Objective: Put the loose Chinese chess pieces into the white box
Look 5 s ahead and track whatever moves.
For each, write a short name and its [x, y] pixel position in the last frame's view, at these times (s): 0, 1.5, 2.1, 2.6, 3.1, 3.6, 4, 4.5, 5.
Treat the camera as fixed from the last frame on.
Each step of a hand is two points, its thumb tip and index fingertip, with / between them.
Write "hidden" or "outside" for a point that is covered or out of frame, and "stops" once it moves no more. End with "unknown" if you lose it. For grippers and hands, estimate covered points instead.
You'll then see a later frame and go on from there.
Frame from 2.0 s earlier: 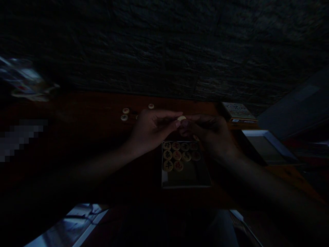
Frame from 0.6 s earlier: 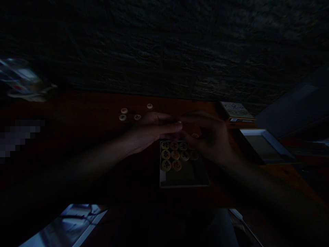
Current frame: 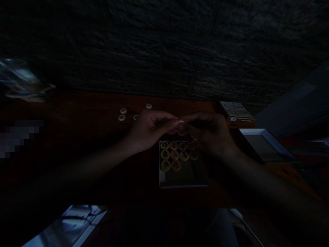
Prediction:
round wooden chess piece with black character: [181, 123] [187, 166] stops
round wooden chess piece with black character: [136, 117] [136, 117] [136, 117] [136, 117] [136, 117] [136, 117] [147, 105] [170, 117] [169, 118]
left hand: [183, 122]/[183, 124] [180, 122]/[181, 121] [178, 122]/[179, 121] [153, 95]/[159, 100] [130, 90]/[132, 91] [139, 124]/[140, 119] [149, 111]/[150, 104] [173, 119]/[171, 114] [174, 121]/[171, 114]
right hand: [178, 128]/[178, 123] [201, 170]/[188, 165] [202, 172]/[184, 173] [212, 136]/[207, 138] [188, 117]/[182, 116] [189, 116]/[183, 115] [179, 114]/[176, 115] [169, 116]/[169, 119] [166, 117]/[168, 120]

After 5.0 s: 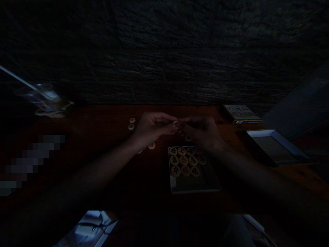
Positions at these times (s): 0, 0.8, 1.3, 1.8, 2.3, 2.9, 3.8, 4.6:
right hand: [173, 124]/[175, 126] [174, 123]/[177, 127] [173, 125]/[175, 125] [173, 124]/[174, 125] [177, 118]/[176, 124] [175, 123]/[176, 122] stops

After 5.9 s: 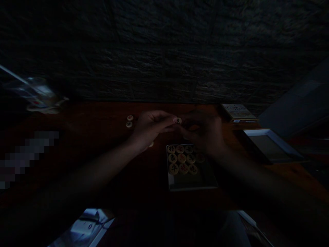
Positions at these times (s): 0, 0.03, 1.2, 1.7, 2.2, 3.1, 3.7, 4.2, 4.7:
left hand: [177, 117]/[176, 119] [177, 116]/[176, 119] [177, 120]/[179, 125] [179, 120]/[181, 125] [179, 122]/[180, 124] [180, 124]/[180, 124] [180, 125]/[182, 121] [181, 123]/[182, 123] [181, 126]/[181, 123]

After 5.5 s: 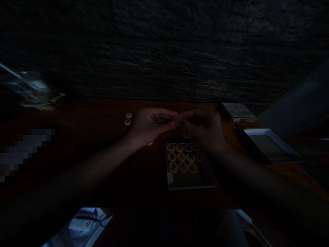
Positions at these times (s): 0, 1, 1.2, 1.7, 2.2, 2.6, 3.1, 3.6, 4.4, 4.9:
left hand: [182, 124]/[178, 116] [179, 117]/[180, 115] [182, 122]/[180, 115] [181, 122]/[180, 115] [177, 117]/[179, 116] [181, 125]/[183, 119] [178, 119]/[181, 117] [182, 127]/[182, 115] [178, 117]/[183, 117] [182, 129]/[183, 117]

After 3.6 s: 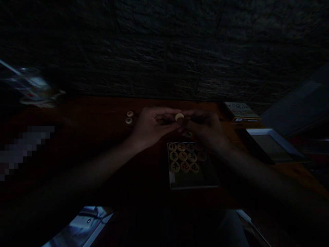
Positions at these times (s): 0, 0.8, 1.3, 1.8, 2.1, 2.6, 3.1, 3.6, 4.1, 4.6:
round wooden chess piece with black character: [179, 117] [179, 119] [182, 119] [181, 120] [180, 118] [180, 119] [180, 119] [183, 119] [179, 116] [191, 123]
left hand: [184, 126]/[185, 114] [181, 116]/[186, 116] [185, 127]/[186, 115] [180, 118]/[186, 114] [181, 123]/[185, 113] [182, 119]/[184, 113] [180, 118]/[179, 116] [183, 116]/[182, 118] [180, 117]/[180, 111] [179, 117]/[180, 122]
right hand: [176, 121]/[176, 117] [179, 114]/[178, 123] [178, 117]/[178, 121] [176, 124]/[178, 122] [177, 119]/[177, 122] [179, 115]/[177, 119] [175, 124]/[177, 117] [181, 122]/[178, 120] [181, 123]/[178, 115] [195, 134]/[190, 127]

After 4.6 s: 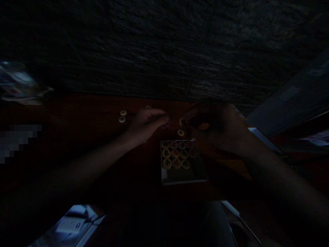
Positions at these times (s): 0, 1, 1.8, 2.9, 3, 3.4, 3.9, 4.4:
round wooden chess piece with black character: [182, 122] [195, 163] hidden [172, 119] [172, 121] [173, 120] [172, 121] [173, 118]
left hand: [172, 116]/[172, 121] [173, 116]/[175, 121] [154, 108]/[157, 110] [174, 121]/[174, 118] [174, 123]/[176, 120] [175, 121]/[175, 117] [176, 125]/[174, 118] [176, 124]/[176, 116]
right hand: [186, 132]/[182, 126] [198, 165]/[189, 163] [195, 137]/[191, 133] [173, 119]/[173, 117] [171, 120]/[173, 120] stops

